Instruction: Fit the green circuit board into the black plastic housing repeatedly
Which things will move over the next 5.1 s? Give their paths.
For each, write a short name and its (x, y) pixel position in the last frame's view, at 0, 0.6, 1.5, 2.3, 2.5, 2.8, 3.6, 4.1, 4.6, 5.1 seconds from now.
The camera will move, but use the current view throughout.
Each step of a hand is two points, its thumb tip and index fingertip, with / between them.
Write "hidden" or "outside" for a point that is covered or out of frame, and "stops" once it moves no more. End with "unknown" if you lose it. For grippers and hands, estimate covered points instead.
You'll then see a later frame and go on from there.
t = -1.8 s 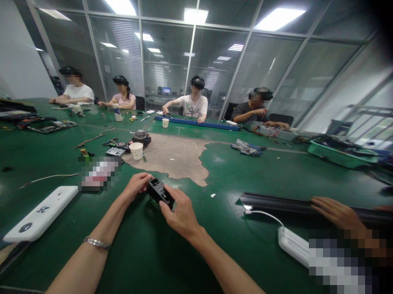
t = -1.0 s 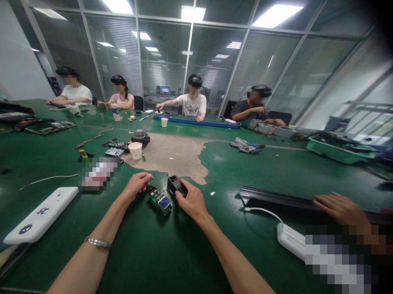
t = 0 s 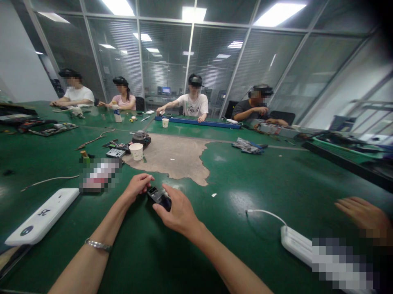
black plastic housing: (159, 198) (170, 184) (166, 185) (158, 200) (158, 200) (159, 198) (176, 189) (167, 186) (158, 196) (157, 200)
right hand: (157, 206)/(163, 186) (173, 189)/(174, 175) (169, 192)/(170, 178) (160, 211)/(163, 189) (157, 210)/(163, 188) (161, 206)/(161, 188) (180, 193)/(180, 179) (169, 192)/(171, 178) (159, 205)/(162, 189) (160, 210)/(160, 191)

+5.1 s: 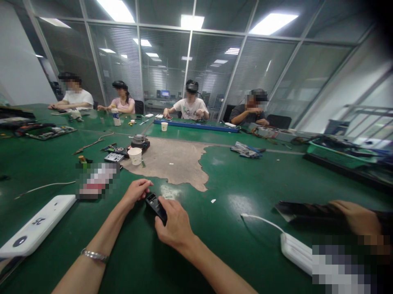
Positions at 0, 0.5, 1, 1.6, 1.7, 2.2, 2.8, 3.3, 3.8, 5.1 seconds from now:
black plastic housing: (156, 208) (173, 191) (174, 190) (157, 206) (158, 206) (156, 206) (176, 193) (166, 191) (155, 205) (172, 195)
left hand: (151, 182)/(153, 185) (151, 182)/(151, 187) (148, 183)/(150, 187) (146, 185)/(146, 191) (147, 185)/(147, 191) (153, 183)/(151, 192) (151, 181)/(150, 190) stops
right hand: (159, 218)/(159, 198) (176, 197)/(176, 182) (176, 195)/(177, 183) (157, 216)/(161, 195) (156, 214)/(161, 198) (159, 217)/(159, 199) (179, 199)/(181, 184) (169, 196)/(170, 182) (157, 216)/(159, 195) (175, 203)/(178, 185)

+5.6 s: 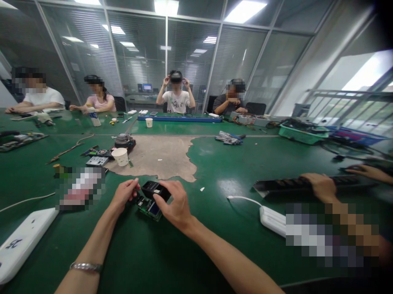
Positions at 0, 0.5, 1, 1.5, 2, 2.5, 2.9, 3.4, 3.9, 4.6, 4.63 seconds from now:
black plastic housing: (155, 193) (145, 202) (146, 206) (159, 185) (165, 189) (145, 196) (145, 205) (147, 205) (163, 189) (149, 195) (147, 197)
right hand: (158, 195)/(159, 183) (149, 210)/(151, 200) (147, 218)/(151, 195) (161, 193)/(163, 178) (168, 195)/(170, 180) (148, 203)/(148, 190) (150, 216)/(150, 200) (150, 213)/(149, 197) (166, 191)/(166, 181) (152, 199)/(152, 186) (151, 200)/(150, 188)

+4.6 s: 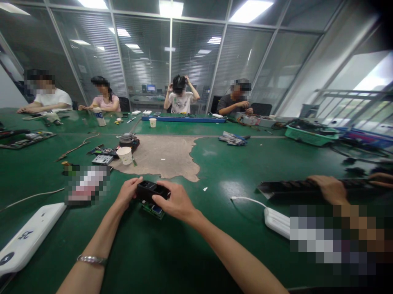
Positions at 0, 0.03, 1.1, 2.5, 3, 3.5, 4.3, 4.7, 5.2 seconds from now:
black plastic housing: (153, 193) (152, 194) (152, 206) (168, 191) (166, 185) (155, 202) (160, 189) (169, 188) (161, 190)
right hand: (156, 196)/(156, 184) (155, 198)/(154, 185) (161, 215)/(159, 200) (171, 195)/(172, 187) (169, 190)/(171, 179) (158, 211)/(160, 192) (163, 197)/(164, 181) (171, 195)/(172, 181) (165, 195)/(166, 184)

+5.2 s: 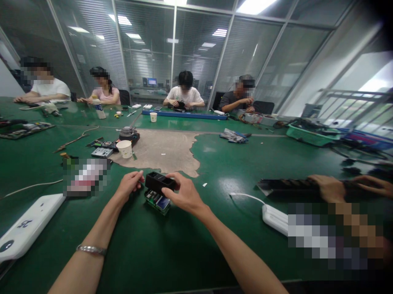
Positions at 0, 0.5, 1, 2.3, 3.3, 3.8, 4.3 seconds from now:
black plastic housing: (161, 184) (156, 199) (154, 201) (165, 178) (155, 195) (154, 198) (157, 193)
right hand: (166, 189)/(167, 178) (158, 213)/(160, 191) (163, 209)/(164, 197) (169, 187)/(170, 179) (164, 204)/(161, 186) (163, 207)/(159, 188) (166, 200)/(163, 185)

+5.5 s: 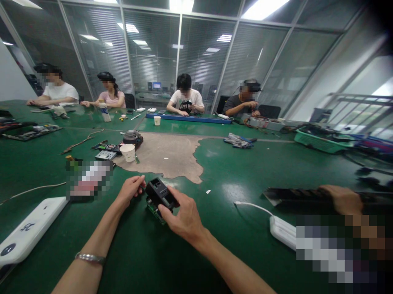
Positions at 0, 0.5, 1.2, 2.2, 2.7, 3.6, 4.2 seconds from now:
black plastic housing: (161, 195) (173, 193) (162, 197) (156, 208) (172, 192) (159, 199) (158, 208)
right hand: (163, 205)/(167, 186) (176, 201)/(179, 186) (167, 206)/(166, 190) (159, 217)/(159, 197) (176, 196)/(177, 182) (165, 209)/(163, 192) (158, 218)/(164, 192)

